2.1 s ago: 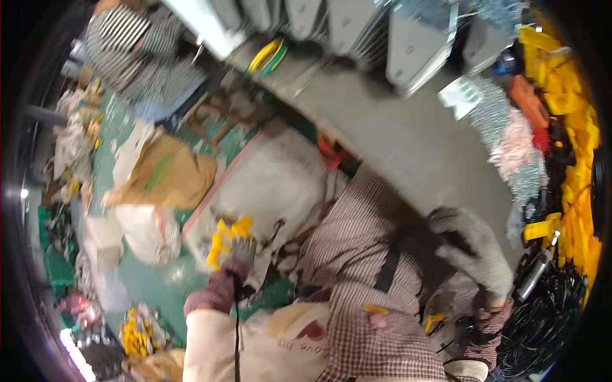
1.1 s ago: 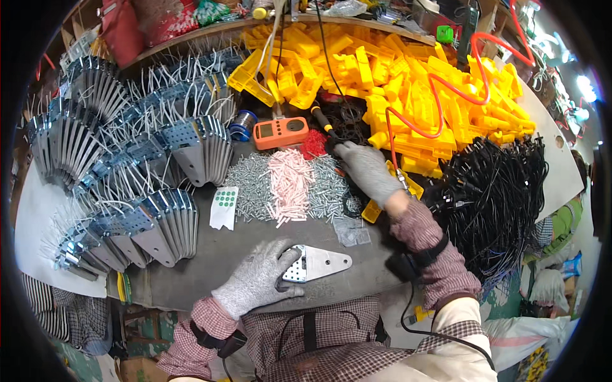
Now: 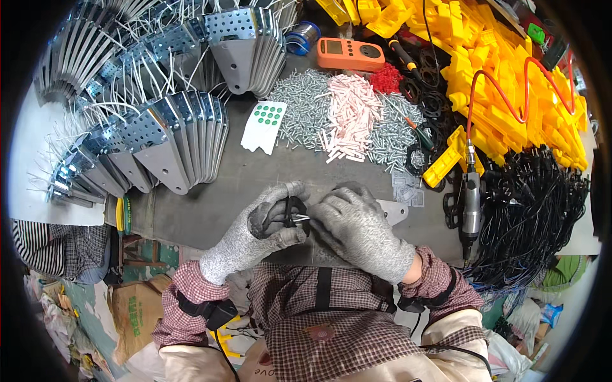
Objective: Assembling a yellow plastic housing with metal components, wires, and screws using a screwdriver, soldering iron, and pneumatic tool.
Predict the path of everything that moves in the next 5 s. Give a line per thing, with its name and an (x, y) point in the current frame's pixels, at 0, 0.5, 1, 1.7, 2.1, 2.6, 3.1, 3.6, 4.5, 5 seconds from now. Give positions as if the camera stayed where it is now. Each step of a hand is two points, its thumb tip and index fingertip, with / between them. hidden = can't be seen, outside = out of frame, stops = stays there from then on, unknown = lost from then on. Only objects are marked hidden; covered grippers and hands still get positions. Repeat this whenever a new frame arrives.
metal heating plate with perforated bracket: (386, 213) (359, 221) (369, 217) (361, 220) (365, 222) (346, 234) (346, 235) (364, 219) (365, 218) (361, 210)
black gasket ring: (290, 212) (323, 226) (332, 220) hidden hidden hidden hidden hidden hidden hidden
yellow T-shaped plastic housing: hidden hidden (493, 18) (307, 238) (299, 237) (309, 245) (310, 246) (310, 242) (311, 241) (313, 251)
left hand: (302, 236)/(299, 188) (326, 256)/(329, 203) (325, 254)/(308, 172) (312, 268)/(330, 210) (309, 281)/(330, 213) (308, 286)/(340, 232) (307, 287)/(343, 234) (308, 285)/(341, 234) (304, 284)/(342, 234) (310, 293)/(336, 220)
right hand: (321, 230)/(315, 213) (382, 205)/(374, 181) (483, 20)/(495, 18) (364, 159)/(368, 154) (379, 152)/(388, 147) (347, 225)/(348, 215) (340, 226)/(337, 211) (422, 189)/(428, 187) (420, 188)/(420, 181) (353, 247)/(351, 238)

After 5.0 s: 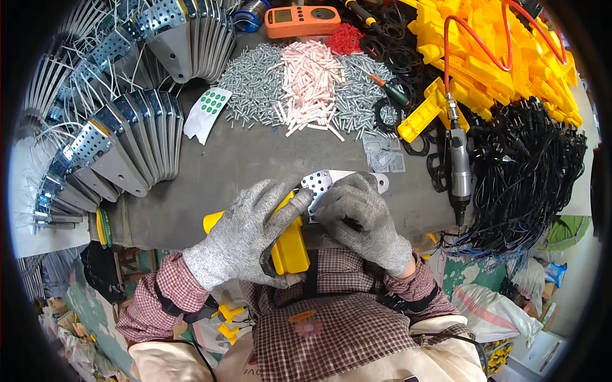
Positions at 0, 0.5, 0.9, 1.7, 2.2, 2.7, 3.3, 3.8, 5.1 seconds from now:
metal heating plate with perforated bracket: (333, 182) (338, 183) (339, 190) (338, 198) (337, 198) (332, 185) (332, 184) (320, 149) (278, 196)
yellow T-shaped plastic housing: (285, 234) (284, 231) (288, 227) (287, 231) (288, 231) (287, 235) (290, 237) (298, 254) (333, 214)
silver pneumatic screwdriver: (459, 165) (459, 165) (461, 150) (402, 158) (401, 157) (407, 164) (405, 177) (453, 163) (459, 155)
left hand: (290, 279)/(304, 196) (294, 275)/(316, 214) (298, 274)/(319, 213) (298, 274)/(319, 214) (299, 274)/(321, 214) (299, 275)/(313, 207) (306, 276)/(305, 200) (332, 179)/(313, 161) (274, 166)/(282, 156)
right hand: (328, 225)/(323, 215) (331, 233)/(328, 217) (460, 173)/(481, 133) (422, 139)/(419, 123) (424, 141)/(421, 123) (432, 145)/(427, 121) (429, 158)/(423, 136) (460, 138)/(476, 124) (532, 148)/(549, 130)

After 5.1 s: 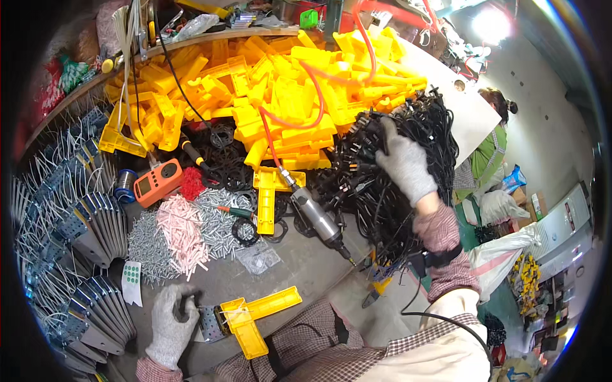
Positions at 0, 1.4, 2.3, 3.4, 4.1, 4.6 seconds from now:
metal heating plate with perforated bracket: (203, 323) (198, 338) stops
black power cord: hidden (267, 229) (272, 229) (285, 230) (284, 225) (284, 232)
pale pink insulating sleeve: hidden hidden hidden (199, 275) (208, 237) (213, 294)
left hand: (190, 304)/(191, 295) (214, 280)/(215, 266) (197, 282)/(195, 272) (207, 280)/(201, 270) (200, 279)/(206, 265) (190, 282)/(186, 272)
right hand: (382, 153)/(389, 123) (235, 280)/(214, 255) (218, 282)/(216, 267) (215, 265)/(218, 253) (228, 237)/(218, 225) (216, 282)/(210, 280)

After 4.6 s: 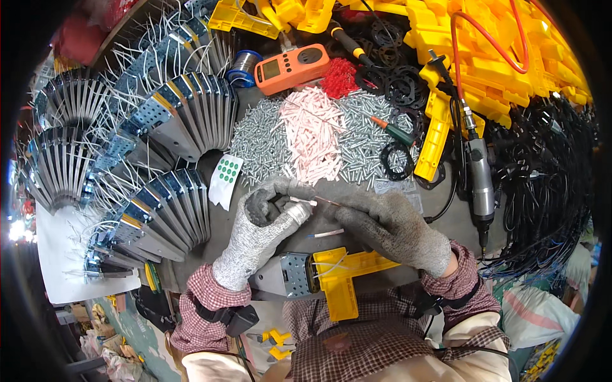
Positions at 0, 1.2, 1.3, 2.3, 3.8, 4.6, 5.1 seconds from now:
pale pink insulating sleeve: (303, 201) (311, 205) (310, 206) (312, 212) hidden hidden hidden
left hand: (303, 205)/(302, 190) (313, 210)/(311, 203) (315, 212)/(312, 205) (314, 216)/(317, 209) (280, 171)/(288, 168) (319, 68)/(318, 59) (330, 164)/(329, 151)
right hand: (340, 220)/(331, 211) (343, 224)/(333, 212) (344, 224)/(333, 211) (341, 225)/(335, 214) (364, 203)/(354, 190) (354, 187)/(344, 184) (355, 192)/(358, 186)

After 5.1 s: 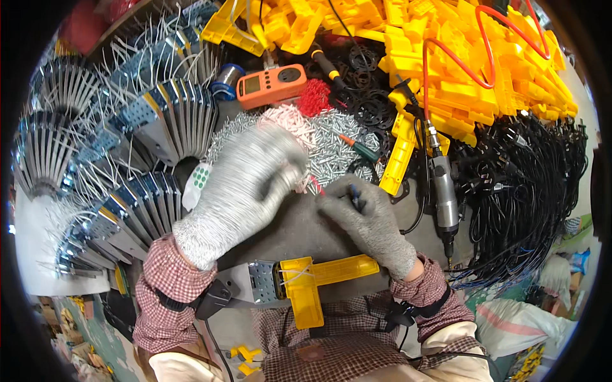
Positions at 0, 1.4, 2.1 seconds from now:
black power cord: (424, 202) (409, 210) (408, 202)
left hand: (297, 175)/(297, 163) (293, 234)/(289, 222) (315, 221)/(307, 213)
right hand: (321, 203)/(324, 198) (310, 237)/(309, 217) (326, 210)/(324, 200)

